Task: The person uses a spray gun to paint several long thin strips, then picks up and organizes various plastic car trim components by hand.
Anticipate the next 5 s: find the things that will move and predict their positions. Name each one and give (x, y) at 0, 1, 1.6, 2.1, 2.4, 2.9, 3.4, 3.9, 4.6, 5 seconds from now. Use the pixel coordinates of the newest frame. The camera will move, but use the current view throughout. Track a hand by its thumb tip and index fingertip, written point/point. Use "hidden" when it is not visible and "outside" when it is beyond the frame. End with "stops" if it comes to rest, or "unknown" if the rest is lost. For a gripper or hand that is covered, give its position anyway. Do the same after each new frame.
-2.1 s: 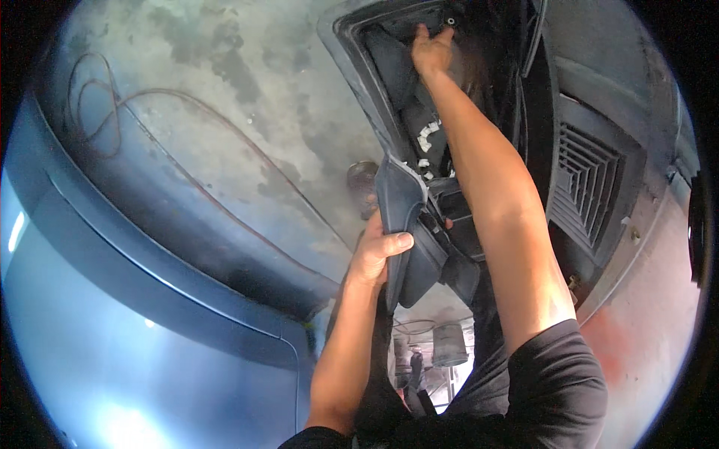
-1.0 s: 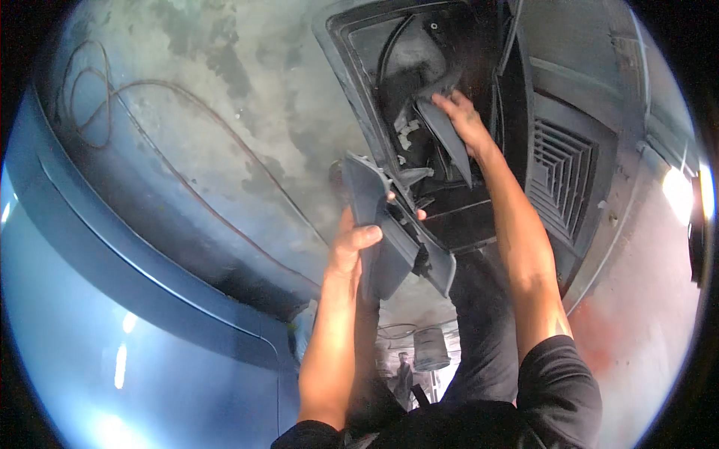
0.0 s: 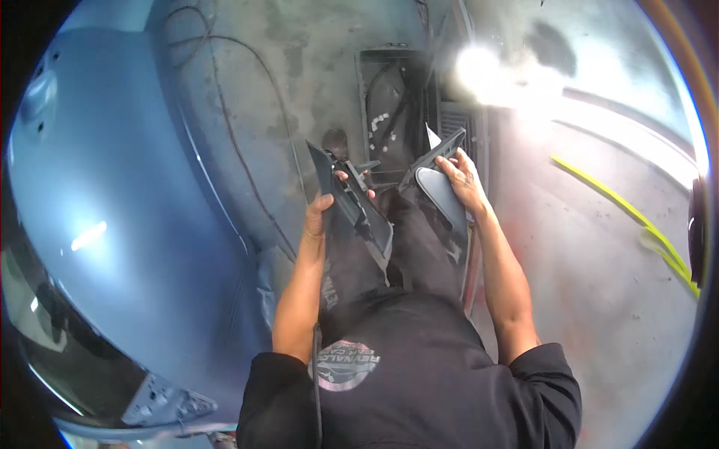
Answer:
bunch of dark grey plastic trim pieces: (351, 202) (330, 363) (353, 386) (396, 399) (411, 409) (413, 423) (410, 425) (392, 436) (373, 438) (366, 435)
rounded triangular grey trim cover: (442, 196) (398, 307) (340, 329) (356, 365) (372, 378) (386, 390) (389, 399) (379, 405) (365, 414) (354, 420)
short angular grey trim piece: (436, 155) (358, 297) (323, 348) (360, 381) (380, 392) (393, 400) (391, 407) (377, 414) (361, 421) (351, 427)
left hand: (331, 198)/(347, 173) (320, 366)/(318, 350) (352, 393)/(344, 383) (399, 406)/(391, 399) (415, 414)/(408, 409) (418, 427)/(414, 425) (414, 429)/(410, 427) (395, 439)/(389, 436) (375, 441)/(370, 437) (369, 438)/(366, 435)
right hand: (440, 156)/(440, 152) (364, 307)/(366, 291) (329, 353)/(328, 341) (360, 386)/(358, 376) (379, 396)/(377, 387) (392, 403)/(392, 396) (391, 410)/(391, 403) (379, 417)/(379, 411) (361, 422)/(362, 419) (351, 428)/(351, 426)

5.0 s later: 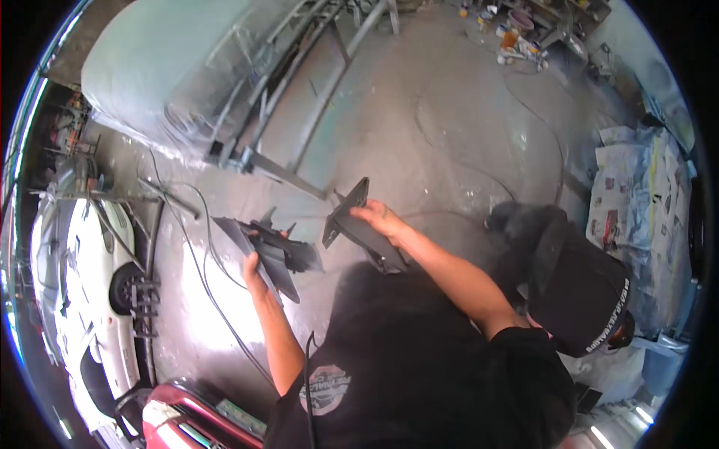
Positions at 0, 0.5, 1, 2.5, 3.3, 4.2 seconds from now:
bunch of dark grey plastic trim pieces: (272, 249) (256, 140) (303, 55) hidden (370, 15) (287, 12)
rounded triangular grey trim cover: (368, 238) (313, 103) (339, 15) outside outside (289, 16)
short angular grey trim piece: (348, 208) (303, 76) outside outside outside (281, 7)
left hand: (255, 256)/(257, 235) (245, 131)/(254, 125) (298, 35)/(304, 37) outside/(364, 1) outside/(358, 3) (291, 19)/(299, 19)
right hand: (353, 210)/(349, 211) (303, 77)/(301, 83) outside outside outside (282, 4)/(286, 6)

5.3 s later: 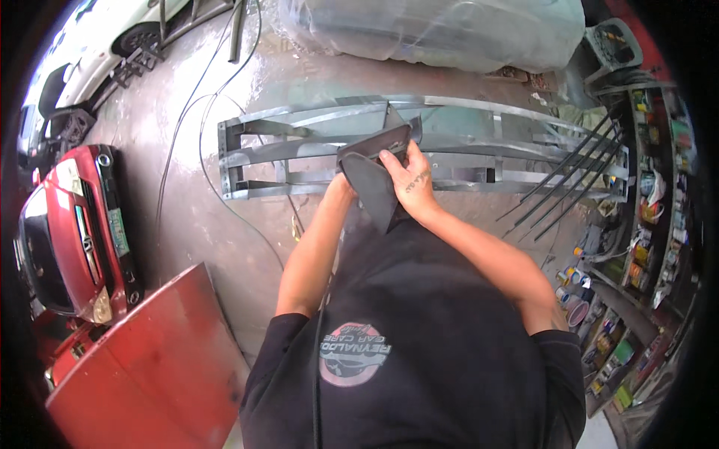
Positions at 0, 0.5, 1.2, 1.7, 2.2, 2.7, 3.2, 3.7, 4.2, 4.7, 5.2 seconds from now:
bunch of dark grey plastic trim pieces: (393, 121) (392, 136) (377, 171) (381, 160) (380, 159) (380, 161) (395, 146) (397, 141) (381, 158) (379, 157) (371, 182)
rounded triangular grey trim cover: (371, 189) (362, 185) (346, 185) (343, 185) (341, 183) (345, 189) (363, 179) (370, 168) (440, 124) stops
short angular grey trim piece: (380, 141) (374, 148) (384, 137) (444, 118) (494, 153) (492, 129) (495, 123) stops
long narrow grey trim piece: hidden hidden hidden hidden (388, 204) (392, 203) (385, 197) (378, 190) (370, 182) (369, 182) (385, 151)
long narrow grey trim piece: hidden hidden (370, 164) (384, 147) (384, 142) (383, 144) (397, 131) (396, 130) (384, 138) (380, 138) (370, 144)
left hand: (375, 146)/(390, 137) (367, 162)/(378, 160) (356, 158)/(365, 151) (366, 164)/(381, 156) (364, 157)/(373, 146) (363, 163)/(372, 152) (381, 156)/(389, 147) (376, 162)/(385, 150) (372, 159)/(380, 151) (367, 163)/(379, 153) (360, 161)/(367, 151)
right hand: (384, 153)/(389, 148) (380, 161)/(380, 158) (401, 146)/(398, 156) (468, 135)/(456, 144) (505, 145)/(509, 148) (496, 122)/(502, 119) (405, 167)/(409, 150) (404, 158)/(402, 155) (454, 114)/(456, 114) (435, 122)/(438, 118) (414, 164)/(415, 158)

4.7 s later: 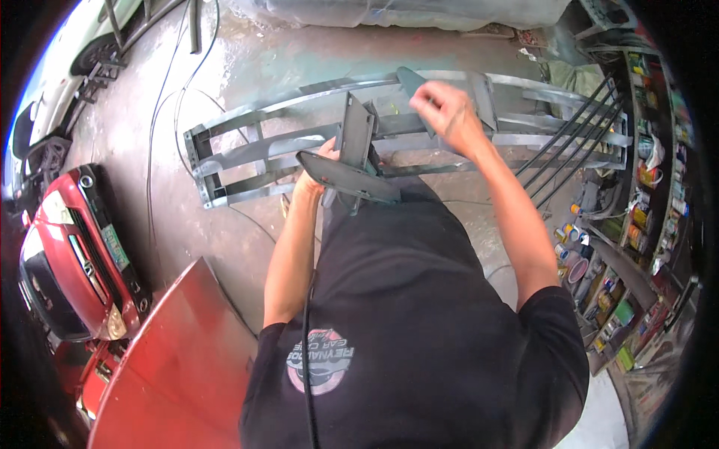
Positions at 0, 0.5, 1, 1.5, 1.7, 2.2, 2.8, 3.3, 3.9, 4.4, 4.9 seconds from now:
bunch of dark grey plastic trim pieces: (357, 146) (352, 172) (337, 169) (340, 165) (343, 162) (352, 158) (339, 158) (332, 157) (324, 160) (316, 163) (309, 165)
rounded triangular grey trim cover: (412, 85) (412, 85) (412, 85) (412, 85) (412, 85) (412, 85) (412, 85) (420, 94) (387, 93) (381, 100) (377, 101)
long narrow grey trim piece: (348, 178) (361, 145) (521, 108) stops
long narrow grey trim piece: (355, 131) (341, 141) (327, 150) (326, 147) (327, 144) (351, 141) (457, 102) stops
left hand: (345, 155)/(357, 141) (338, 152)/(345, 138) (326, 148)/(339, 136) (326, 141)/(338, 133) (327, 139)/(335, 128) (349, 143)/(353, 130) (336, 143)/(340, 131) (325, 141)/(330, 128) (318, 145)/(324, 131) (306, 150)/(313, 135) (300, 152)/(306, 137)
right hand: (416, 107)/(420, 101) (394, 159)/(396, 150) (520, 122)/(525, 121) (519, 114)/(523, 114) (522, 108)/(528, 103) (365, 147)/(371, 142) (464, 98)/(469, 101) (421, 125)/(437, 114) (391, 129)/(403, 114) (399, 104)/(416, 93) (396, 97)/(398, 89)

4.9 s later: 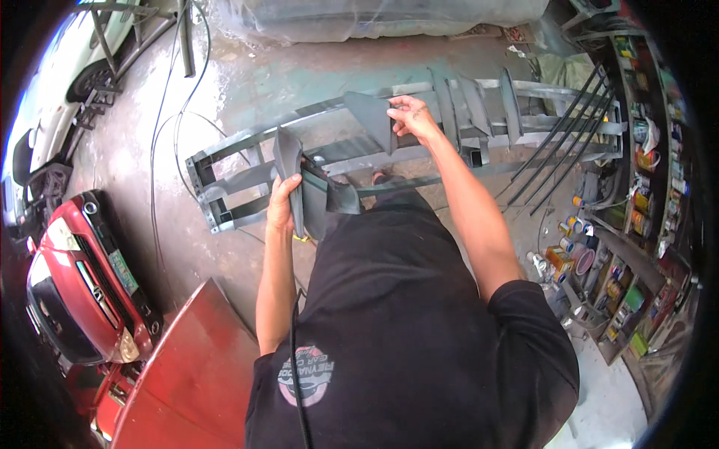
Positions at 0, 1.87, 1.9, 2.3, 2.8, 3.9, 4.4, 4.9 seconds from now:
bunch of dark grey plastic trim pieces: (310, 189) (334, 188) (334, 189) (317, 185) (288, 176) (240, 178) stops
pointed triangular grey trim cover: hidden hidden hidden (330, 202) (308, 189) (321, 135) stops
left hand: (300, 177)/(304, 161) (328, 179)/(327, 162) (327, 179)/(327, 163) (305, 172)/(311, 160) (277, 163)/(289, 149) (231, 171)/(238, 157) (236, 170)/(243, 156) (237, 170)/(243, 155)
right hand: (389, 112)/(390, 103) (329, 149)/(331, 136) (329, 149)/(330, 136) (340, 203)/(337, 172) (327, 192)/(338, 188) (336, 150)/(340, 153) (337, 152)/(339, 157) (332, 155)/(333, 160)

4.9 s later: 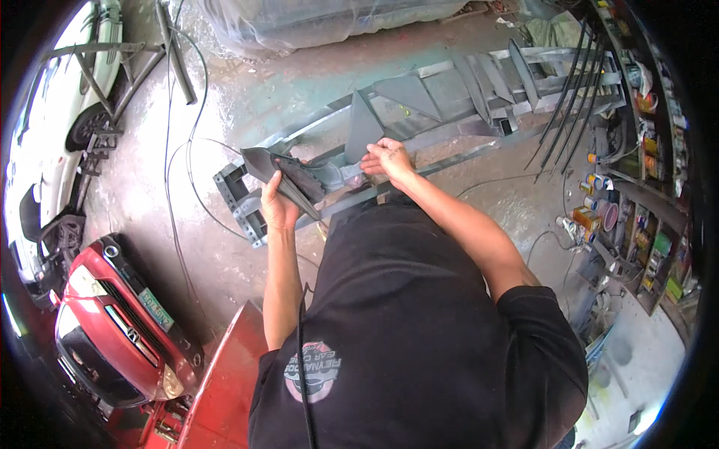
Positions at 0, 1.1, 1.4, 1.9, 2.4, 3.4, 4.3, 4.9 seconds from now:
bunch of dark grey plastic trim pieces: (288, 180) (295, 182) (300, 178) (297, 180) (300, 181) (325, 184) (321, 196) (323, 197)
left hand: (278, 174)/(281, 158) (288, 176)/(289, 162) (292, 174)/(293, 159) (289, 175)/(289, 162) (293, 175)/(294, 161) (305, 179)/(307, 163) (299, 191)/(306, 175) (298, 194)/(306, 176)
right hand: (370, 146)/(371, 151) (421, 112)/(434, 88) (421, 111)/(436, 87) (424, 114)/(437, 86) (430, 109)/(434, 81) (357, 170)/(350, 161) (325, 151)/(326, 154) (324, 151)/(324, 147)

